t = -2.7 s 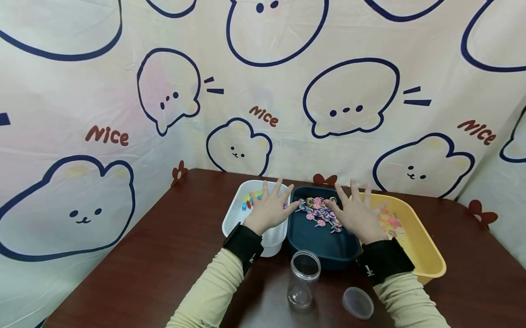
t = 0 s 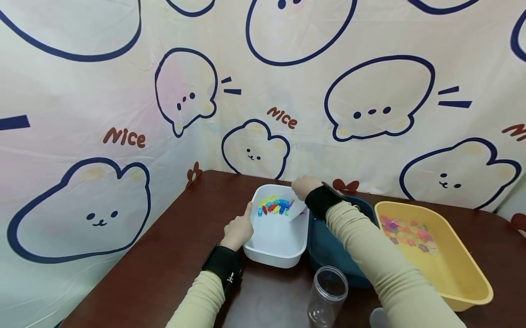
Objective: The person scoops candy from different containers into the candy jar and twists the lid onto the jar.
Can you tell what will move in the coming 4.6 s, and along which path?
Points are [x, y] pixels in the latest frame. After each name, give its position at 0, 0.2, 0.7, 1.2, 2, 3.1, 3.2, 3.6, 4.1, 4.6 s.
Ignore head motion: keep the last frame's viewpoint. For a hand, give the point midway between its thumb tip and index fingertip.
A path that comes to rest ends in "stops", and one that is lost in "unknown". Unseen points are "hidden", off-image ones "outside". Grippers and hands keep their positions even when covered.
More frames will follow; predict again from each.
white plastic scoop: [305, 208] [293, 208] [286, 207] [268, 205] [270, 206] [272, 205] [272, 205] stops

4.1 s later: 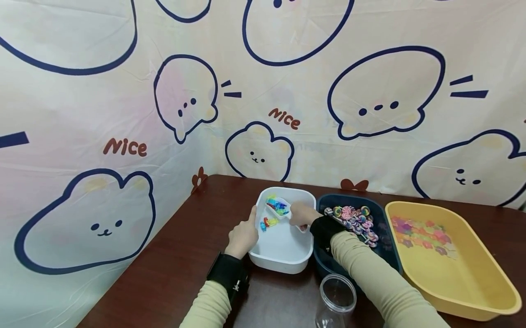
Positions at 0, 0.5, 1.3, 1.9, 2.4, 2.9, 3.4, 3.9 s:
white plastic scoop: [278, 208] [278, 204] [278, 198] [284, 189] [330, 224] [376, 264] [385, 295] [395, 293]
left hand: [263, 218] [263, 218] [263, 218] [263, 218] [261, 216] [264, 214] [338, 279] [363, 297]
right hand: [301, 222] [301, 222] [299, 216] [306, 207] [362, 233] [417, 283] [433, 319] [454, 313]

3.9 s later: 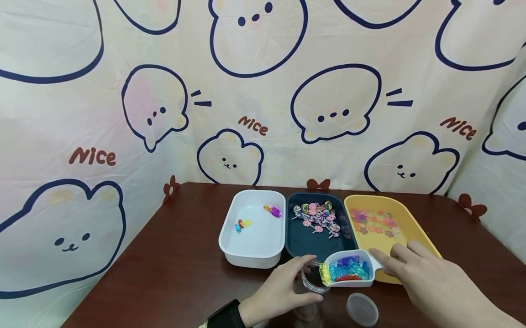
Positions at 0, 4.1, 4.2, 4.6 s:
white plastic scoop: [352, 269] [303, 215] [304, 214] [308, 208]
left hand: [327, 275] [297, 228] stops
right hand: [395, 276] [320, 226] stops

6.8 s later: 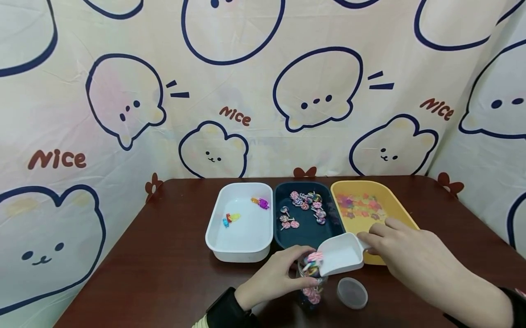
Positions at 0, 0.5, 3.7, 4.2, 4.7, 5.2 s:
white plastic scoop: [341, 253] [343, 254] hidden [293, 205] [294, 196] [291, 192]
left hand: [326, 264] [326, 265] [285, 224] stops

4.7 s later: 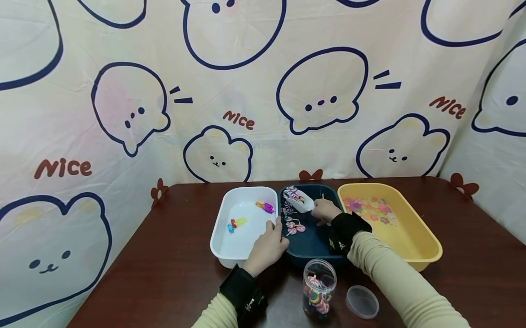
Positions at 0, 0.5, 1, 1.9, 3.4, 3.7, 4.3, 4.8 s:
white plastic scoop: [299, 200] [296, 195] [329, 205] [347, 259] [351, 256] [357, 254] [353, 255] [348, 254]
left hand: [291, 228] [290, 229] [291, 228] [331, 273] stops
right hand: [322, 214] [321, 205] [358, 209] [383, 251] [388, 250] [395, 249] [391, 248] [387, 248]

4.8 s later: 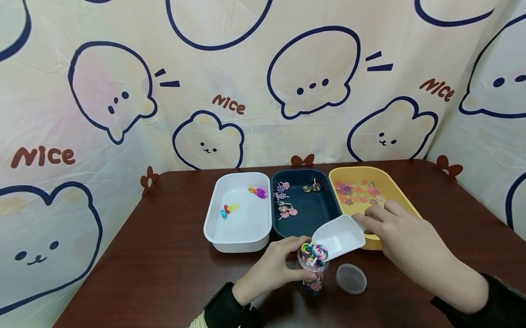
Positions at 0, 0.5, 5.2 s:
white plastic scoop: [339, 237] [331, 230] [352, 201]
right hand: [377, 230] [365, 227] [382, 200]

